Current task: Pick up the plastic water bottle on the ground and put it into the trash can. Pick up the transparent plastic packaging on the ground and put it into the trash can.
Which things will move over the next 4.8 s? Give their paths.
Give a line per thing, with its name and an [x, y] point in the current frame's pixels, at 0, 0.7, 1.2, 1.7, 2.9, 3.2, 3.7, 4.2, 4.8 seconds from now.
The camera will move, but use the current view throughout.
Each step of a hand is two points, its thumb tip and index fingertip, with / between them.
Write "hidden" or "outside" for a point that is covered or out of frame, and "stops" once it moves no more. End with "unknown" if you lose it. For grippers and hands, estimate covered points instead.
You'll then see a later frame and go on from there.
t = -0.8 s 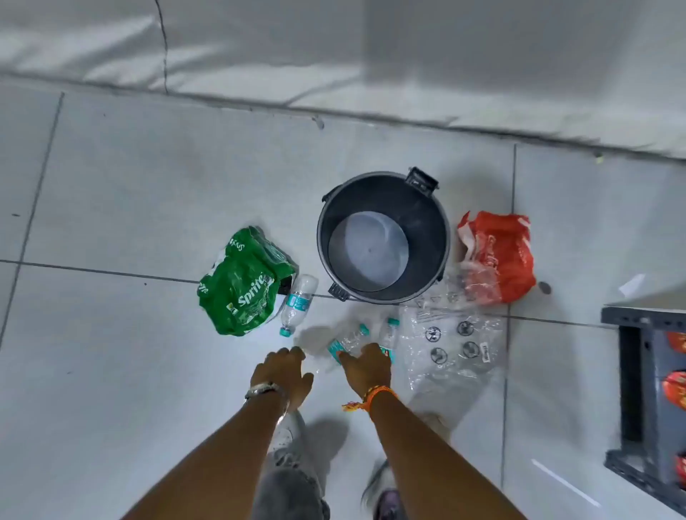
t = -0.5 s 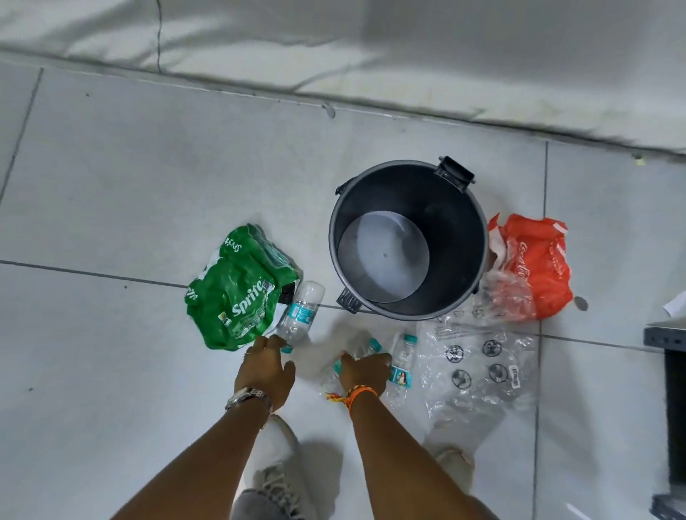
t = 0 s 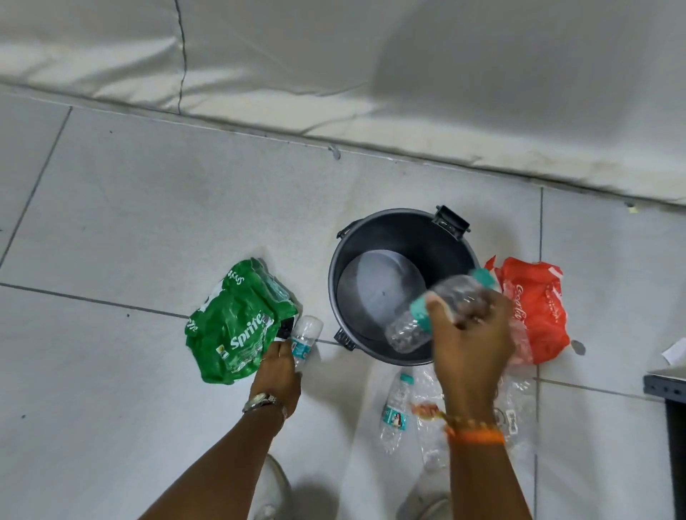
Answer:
clear water bottle with teal label: [439, 309] [425, 300] [425, 300] [425, 300] [425, 300] [425, 300] [425, 300] [425, 300] hidden
clear water bottle with teal label: [302, 342] [292, 345] [390, 262] [387, 271] [387, 271] [387, 271] [387, 271] [387, 271] hidden
clear water bottle with teal label: [396, 413] [396, 413] [396, 413] [398, 407] [379, 320] [374, 297] [374, 297] [374, 297] hidden
transparent plastic packaging: [502, 402] [502, 402] [502, 402] [502, 402] [502, 402] [502, 402] [460, 396] [632, 255] [393, 281]
left hand: [294, 375]/[286, 341] [304, 360]/[288, 350] [399, 278]/[372, 255] [333, 283]/[320, 259] [333, 289]/[328, 278] [331, 288]/[328, 277] [330, 288]/[329, 278] [337, 290]/[334, 278] [337, 289]/[333, 277]
right hand: [429, 297]/[470, 286] [455, 301]/[465, 290] [446, 408]/[452, 396] [394, 394]/[423, 389] [396, 275]/[425, 263] [515, 363]/[540, 369] [472, 392]/[498, 389] [570, 310]/[568, 302] [396, 325]/[399, 318]

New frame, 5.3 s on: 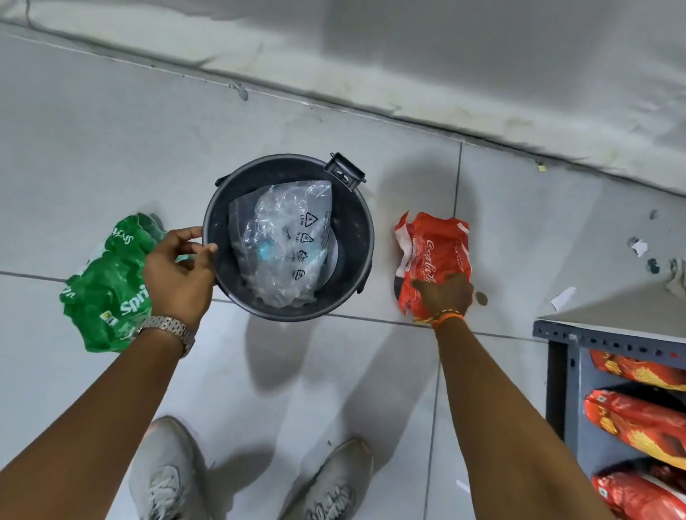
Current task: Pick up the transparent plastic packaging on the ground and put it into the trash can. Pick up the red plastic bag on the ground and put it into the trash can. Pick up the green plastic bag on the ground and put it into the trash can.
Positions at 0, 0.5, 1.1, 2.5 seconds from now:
red Coca-Cola plastic bag: [433, 263] [429, 287] [298, 202] [305, 240]
green Sprite plastic bag: [111, 284] [111, 284] [111, 284] [94, 300]
left hand: [209, 245]/[204, 232] [211, 246]/[208, 233] [211, 246]/[209, 230] [58, 347]/[62, 334]
right hand: [411, 278]/[452, 276] [402, 279]/[416, 271] [281, 246]/[271, 201] [138, 295]/[122, 273]

